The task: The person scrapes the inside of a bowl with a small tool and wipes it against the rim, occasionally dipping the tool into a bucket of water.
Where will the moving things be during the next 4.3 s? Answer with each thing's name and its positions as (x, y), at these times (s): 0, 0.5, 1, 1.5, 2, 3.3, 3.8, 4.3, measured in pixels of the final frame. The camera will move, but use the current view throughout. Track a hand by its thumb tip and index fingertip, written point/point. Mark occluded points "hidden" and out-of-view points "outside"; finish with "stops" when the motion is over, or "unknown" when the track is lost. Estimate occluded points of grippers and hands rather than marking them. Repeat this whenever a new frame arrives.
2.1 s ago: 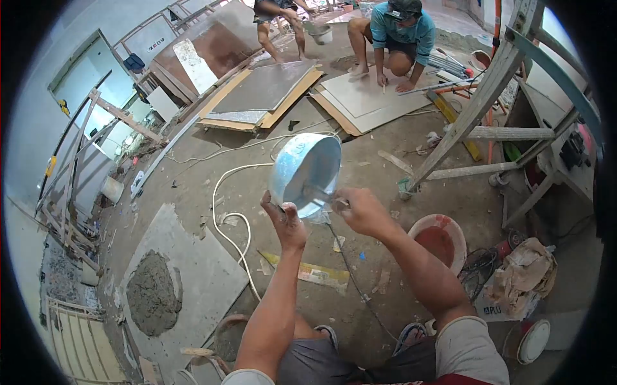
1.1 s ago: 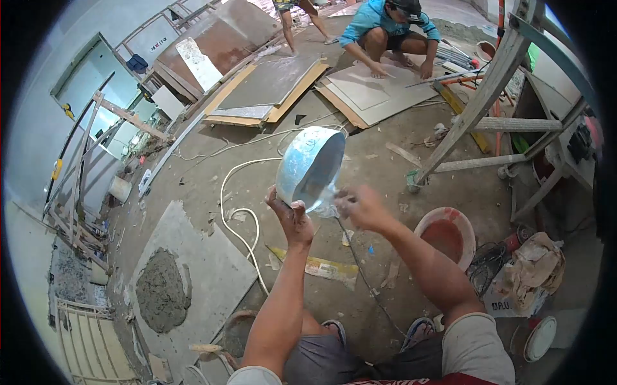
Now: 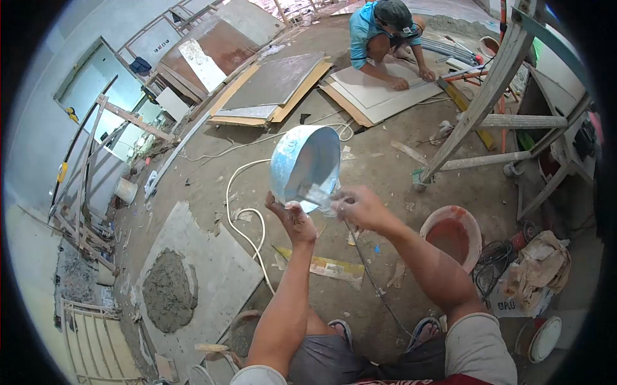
light blue plastic bowl: (306, 168) (311, 176) (305, 174) (305, 173) (312, 170) (318, 173) (315, 173) (312, 171)
small putty knife scraper: (322, 197) (346, 173) (320, 217) (321, 211) (334, 190) (342, 188) (345, 178) (345, 175)
left hand: (289, 198)/(273, 184) (285, 195)/(286, 180) (288, 199)/(278, 186) (292, 197)/(281, 185) (293, 197)/(281, 182) (301, 198)/(289, 182) (298, 198)/(285, 183) (293, 200)/(281, 183)
right hand: (336, 200)/(334, 197) (355, 185)/(353, 166) (324, 221)/(323, 228) (332, 217)/(332, 218) (344, 197)/(344, 194) (359, 198)/(356, 194) (357, 190)/(355, 186) (355, 184)/(350, 178)

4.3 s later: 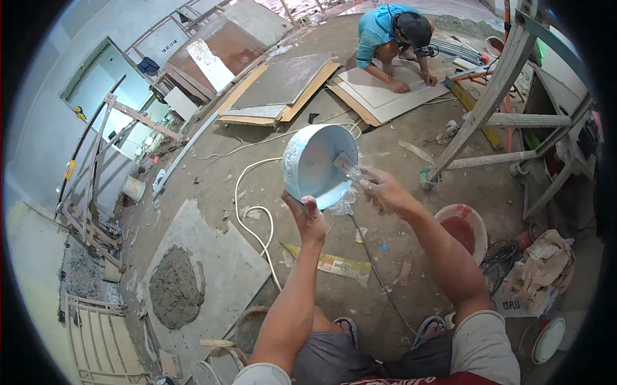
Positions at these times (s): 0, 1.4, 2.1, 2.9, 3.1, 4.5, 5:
small putty knife scraper: (354, 171) (342, 194) (334, 203) (331, 200) (340, 196) (348, 183) (339, 193)
right hand: (363, 180)/(358, 175) (353, 199)/(354, 197) (341, 206)/(341, 203) (342, 202)/(343, 200) (344, 200)/(346, 199) (353, 190)/(355, 188) (346, 200)/(350, 196)

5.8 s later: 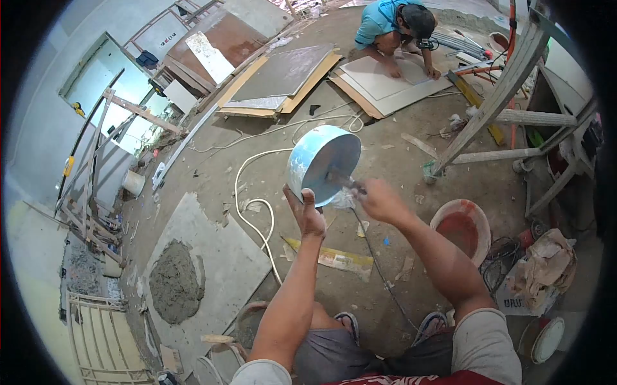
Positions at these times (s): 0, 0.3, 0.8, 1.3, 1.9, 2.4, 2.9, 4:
small putty knife scraper: (346, 182) (342, 185) (360, 167) (347, 185) (339, 198) (338, 197) (341, 184) (345, 195)
right hand: (353, 190)/(355, 188) (348, 192)/(349, 191) (374, 179)/(372, 174) (355, 193)/(359, 191) (350, 204)/(348, 210) (351, 204)/(349, 209) (351, 188)/(346, 183) (353, 200)/(349, 197)

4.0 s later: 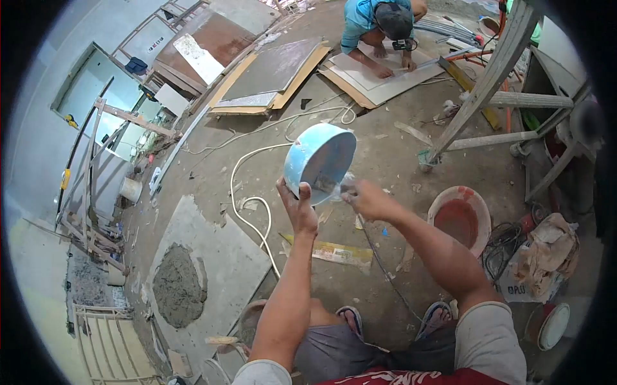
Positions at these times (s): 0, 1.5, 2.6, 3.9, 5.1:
small putty knife scraper: (337, 189) (331, 179) (347, 166) (350, 153) (331, 191)
left hand: (301, 182)/(292, 169) (289, 187)/(282, 171) (296, 183)/(286, 168) (293, 185)/(283, 170) (292, 187)/(282, 171)
right hand: (346, 193)/(342, 190) (340, 185)/(341, 181) (361, 175)/(361, 171) (360, 167)/(361, 164) (338, 189)/(342, 189)

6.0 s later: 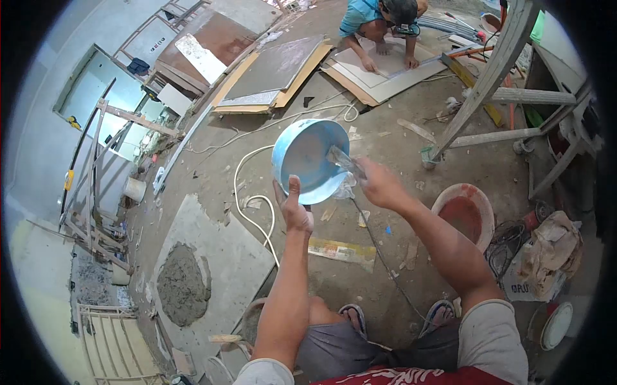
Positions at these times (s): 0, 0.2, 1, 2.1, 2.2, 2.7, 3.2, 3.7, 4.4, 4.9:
small putty knife scraper: (347, 163) (348, 165) (329, 186) (342, 165) (337, 174) (333, 183) (340, 169) (346, 164) (341, 172) (324, 189)
left hand: (293, 175)/(285, 162) (296, 181)/(289, 165) (295, 186)/(288, 167) (295, 186)/(288, 167) (302, 185)/(288, 167) (292, 186)/(287, 167) (302, 188)/(285, 167) (303, 188)/(286, 167) (304, 193)/(282, 168) (278, 192)/(271, 172)
right hand: (357, 171)/(353, 150) (363, 176)/(361, 166) (340, 193)/(344, 190) (360, 180)/(360, 181) (357, 181)/(357, 181) (349, 187)/(348, 187) (351, 178)/(356, 178) (360, 170)/(363, 168) (352, 173)/(360, 176) (341, 195)/(342, 202)

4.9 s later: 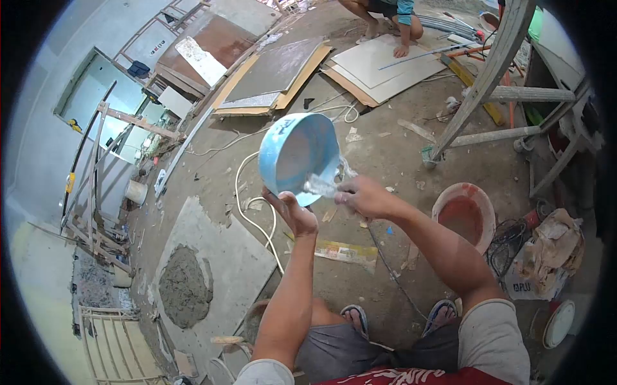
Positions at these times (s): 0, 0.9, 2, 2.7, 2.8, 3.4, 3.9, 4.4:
light blue plastic bowl: (300, 159) (295, 159) (304, 156) (308, 156) stops
small putty knife scraper: (325, 190) (318, 186) (328, 178) (335, 161) (329, 182) (346, 161) (341, 169) (345, 155)
left hand: (279, 193)/(272, 173) (294, 191)/(264, 176) (290, 191)/(274, 171) (298, 190)/(277, 169) (302, 187)/(280, 169) (305, 184)/(280, 168) stops
right hand: (341, 196)/(342, 202) (342, 198)/(331, 182) (348, 186)/(346, 183) (354, 172)/(354, 170) (346, 187)/(344, 184) (357, 168)/(358, 167) (357, 176)/(353, 175) (356, 166)/(355, 162)

